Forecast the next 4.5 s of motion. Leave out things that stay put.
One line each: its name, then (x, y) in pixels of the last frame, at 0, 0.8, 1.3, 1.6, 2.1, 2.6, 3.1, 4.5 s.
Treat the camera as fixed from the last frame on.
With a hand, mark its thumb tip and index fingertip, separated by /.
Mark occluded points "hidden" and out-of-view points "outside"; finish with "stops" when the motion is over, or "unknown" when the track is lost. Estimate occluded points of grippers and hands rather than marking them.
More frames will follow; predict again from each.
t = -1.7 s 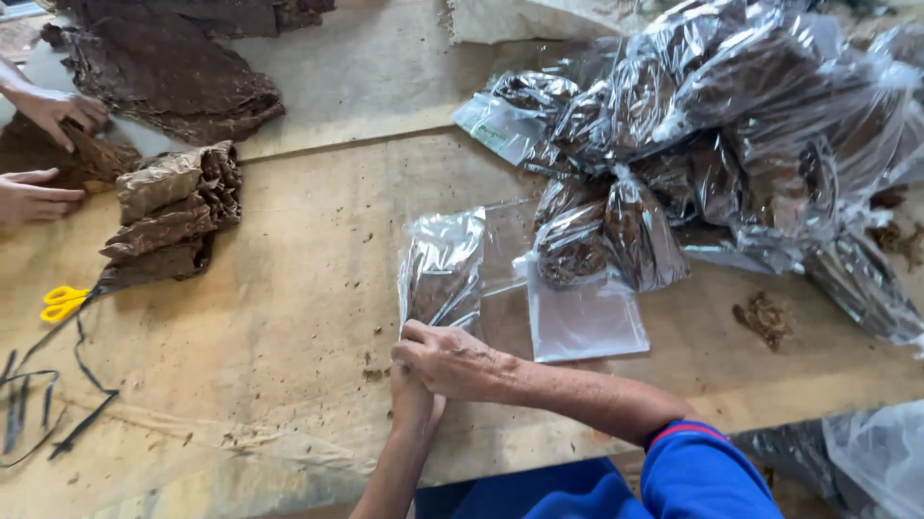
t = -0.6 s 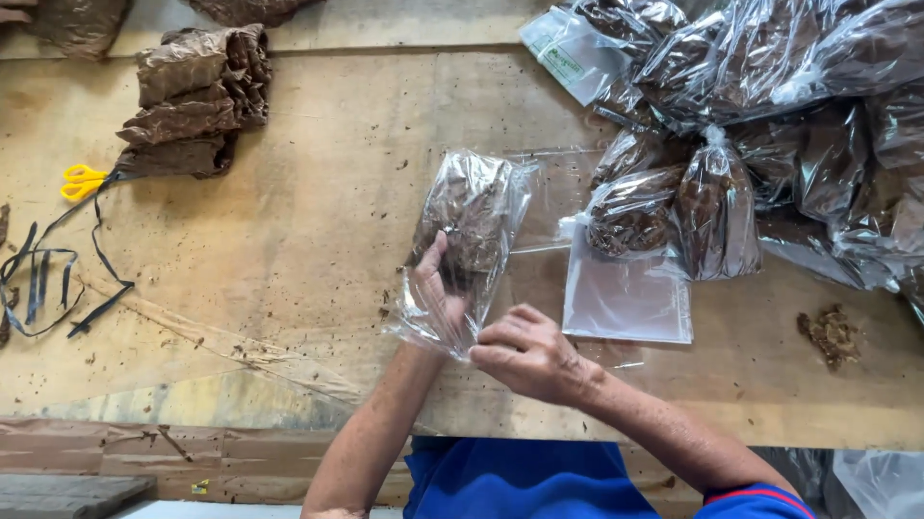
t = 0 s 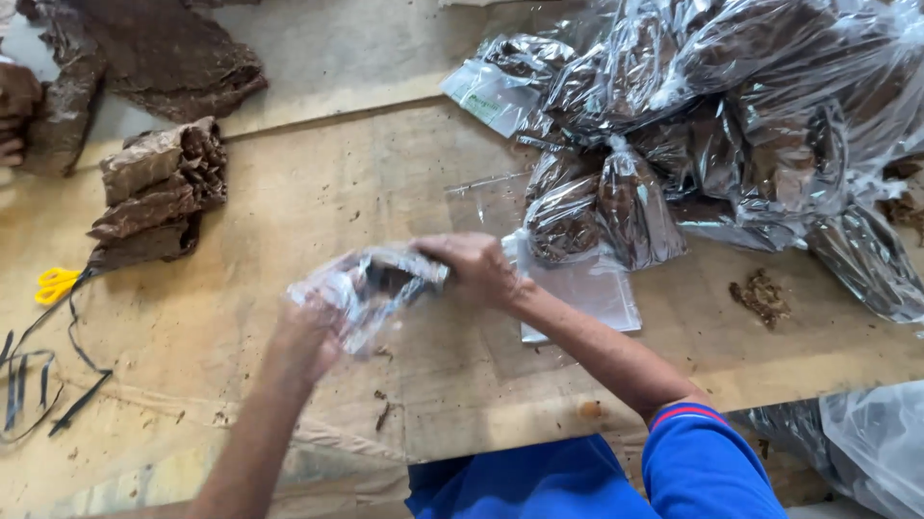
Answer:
clear plastic bag filled with tobacco leaves: (378, 285) (428, 299) (428, 272) (435, 277) (431, 246) (431, 260) (431, 262) (412, 281)
left hand: (350, 297)/(363, 280) (419, 237)/(411, 235) (397, 225)/(368, 176) (427, 238)/(416, 217) (417, 210)/(411, 200) (430, 294)/(434, 274) (422, 288)/(373, 198) (465, 285)/(427, 185)
right hand: (428, 273)/(413, 246) (437, 261)/(436, 218) (427, 202)/(437, 211) (438, 225)/(451, 220) (434, 223)/(432, 210) (428, 315)/(419, 289) (402, 255)/(396, 241) (482, 270)/(473, 256)

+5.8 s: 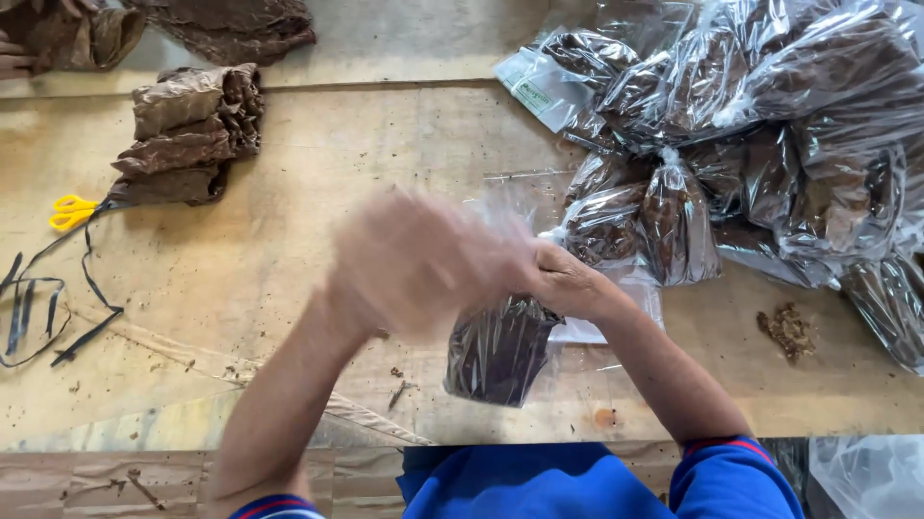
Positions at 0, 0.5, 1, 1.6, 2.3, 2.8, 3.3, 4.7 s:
clear plastic bag filled with tobacco leaves: (500, 339) (513, 333) (485, 214) (498, 330) (475, 195) (457, 165) (443, 159) (466, 213)
left hand: (528, 261)/(537, 244) (472, 247)/(476, 252) (459, 246)/(456, 262) (504, 261)/(494, 252) (468, 122)/(475, 102) (496, 154)/(491, 140) (472, 148)/(473, 139) (426, 132)/(417, 132)
right hand: (497, 259)/(505, 287) (477, 313)/(492, 318) (489, 220)/(483, 207) (503, 281)/(485, 290) (501, 119)/(492, 118) (503, 132)/(498, 129) (488, 143)/(488, 136) (479, 244)/(471, 150)

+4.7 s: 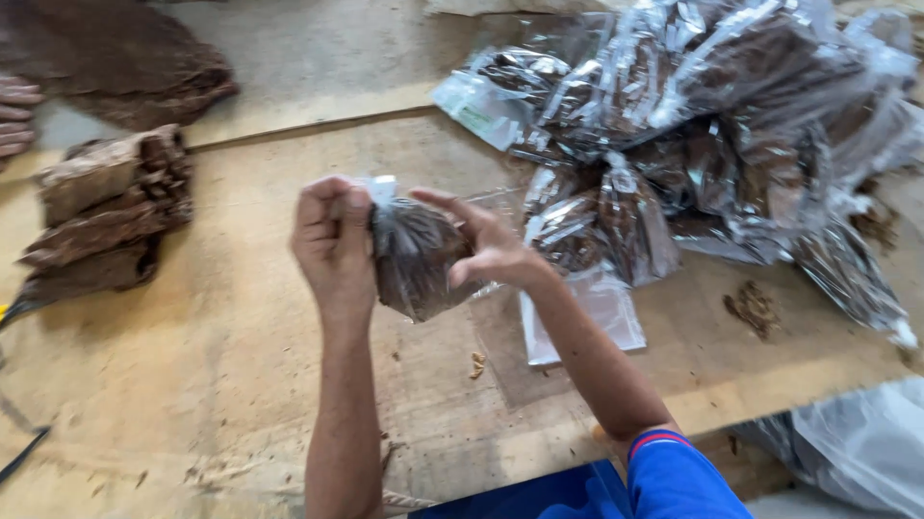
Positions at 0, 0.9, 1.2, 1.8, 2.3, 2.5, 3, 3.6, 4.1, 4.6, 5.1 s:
clear plastic bag filled with tobacco leaves: (419, 257) (452, 258) (482, 261) (634, 68) (604, 61) (593, 58) (564, 51) stops
clear empty plastic bag: (505, 296) (505, 296) (505, 296) (505, 296) (505, 296) (505, 296) (507, 286) (426, 290) (356, 267) (275, 251) (313, 292)
left hand: (359, 188)/(349, 189) (466, 208)/(452, 198) (464, 202)/(467, 197) (440, 212)/(447, 202) (392, 218)/(404, 210) (425, 229)/(429, 225) (467, 220)/(449, 208) (411, 205)/(410, 199) (187, 233)/(189, 232) (173, 257)/(172, 263) (271, 269)/(254, 259)
right hand: (437, 293)/(411, 194) (489, 276)/(501, 260) (527, 262)/(533, 247) (641, 91)/(673, 57) (575, 337)/(566, 310) (573, 341)/(564, 304) (573, 333)/(565, 316) (539, 309)/(548, 256) (439, 257)/(444, 253) (370, 226)/(367, 230) (377, 241)/(387, 260)

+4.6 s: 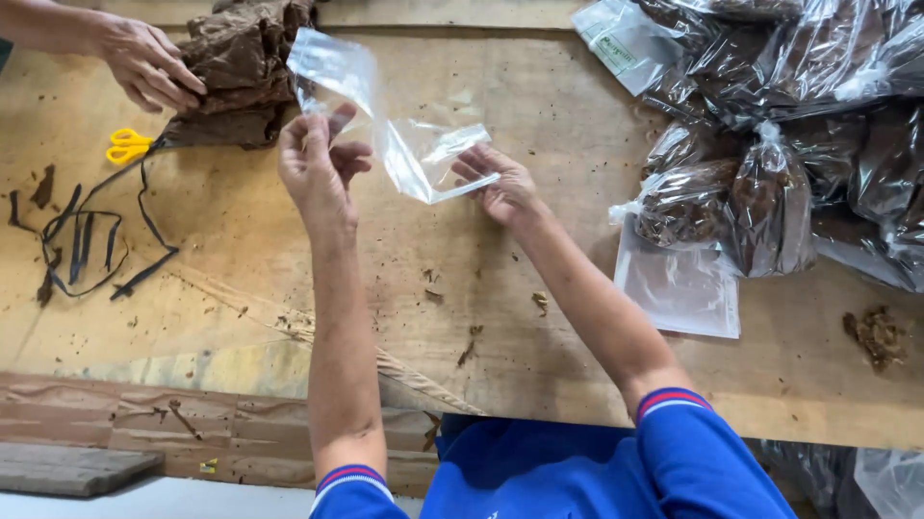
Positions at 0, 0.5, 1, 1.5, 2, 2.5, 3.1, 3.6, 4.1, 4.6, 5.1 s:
clear empty plastic bag: (397, 137) (421, 188) (444, 188) (447, 181) (427, 182) (425, 183) (427, 189) (430, 195) (433, 194) (502, 181) (464, 190)
left hand: (312, 116)/(309, 122) (390, 154)/(380, 139) (518, 171)/(517, 163) (504, 164)/(498, 161) (516, 182)/(512, 175) (512, 174)/(514, 173) (516, 175)/(514, 177) (515, 177)/(514, 183) (512, 181)/(512, 185) (464, 152)/(467, 159) (487, 159)/(480, 131)
right hand: (483, 141)/(476, 145) (488, 157)/(491, 179) (516, 156)/(518, 168) (528, 159)/(526, 165) (512, 177)/(516, 175) (510, 183)/(515, 181) (512, 189)/(519, 191) (520, 196)/(528, 199) (516, 192)/(523, 194) (545, 161)/(544, 161) (507, 202)/(509, 195)

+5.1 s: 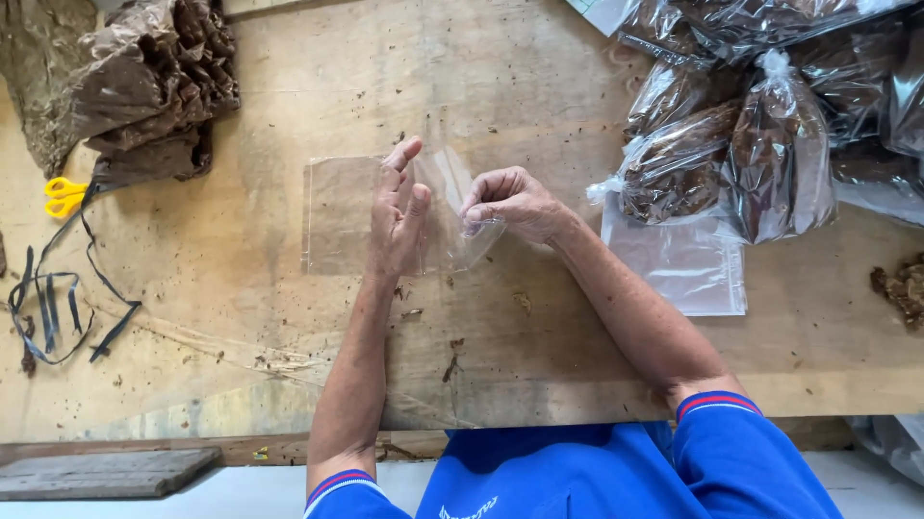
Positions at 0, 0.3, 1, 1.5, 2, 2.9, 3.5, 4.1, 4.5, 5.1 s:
clear empty plastic bag: (411, 213) (399, 215) (370, 203) (378, 200) (379, 205) (448, 182) (441, 198) (449, 198) (474, 188) (480, 183)
left hand: (425, 182)/(416, 143) (466, 198)/(411, 173) (440, 182)/(431, 185) (449, 193)/(444, 199) (457, 200)/(454, 207) (432, 180)/(429, 177) (424, 192)/(425, 201) (422, 169)/(432, 194) (466, 203)/(460, 191) (460, 190)/(466, 196)
right hand: (463, 217)/(465, 206) (457, 192)/(460, 184) (460, 182)/(456, 164) (479, 170)/(478, 155) (469, 175)/(465, 184) (511, 150)/(512, 159) (462, 192)/(467, 191) (455, 218)/(463, 195) (500, 163)/(505, 168) (491, 166)/(490, 171)

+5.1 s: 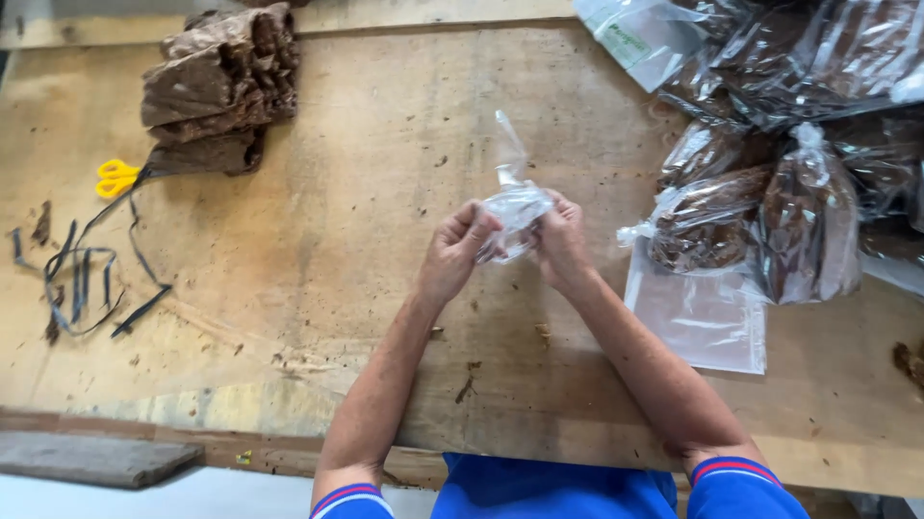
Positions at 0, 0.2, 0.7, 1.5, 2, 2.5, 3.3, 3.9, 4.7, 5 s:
clear empty plastic bag: (514, 213) (507, 220) (503, 215) (566, 154) (573, 166) (579, 175) (601, 166) (567, 188) (545, 195) (535, 182)
folded bundle of brown tobacco leaves: (199, 87) (199, 87) (199, 87) (216, 69) (194, 78) (365, 167) (425, 239) (454, 268) (480, 275) (477, 265)
left hand: (496, 217)/(501, 224) (496, 217)/(491, 210) (464, 201)/(465, 204) (194, 124)/(181, 43) (143, 91)/(146, 54) (299, 155)/(323, 148) (456, 248)/(430, 190) (469, 292)/(462, 255) (506, 297)/(501, 195) (501, 277)/(486, 187)
right hand: (525, 198)/(524, 203) (520, 209)/(530, 210) (544, 178)/(548, 191) (605, 160)/(614, 154) (604, 154)/(616, 160) (588, 157)/(618, 117) (629, 133)/(638, 130) (569, 166)/(587, 149) (540, 240)/(509, 206) (537, 219)/(513, 217)

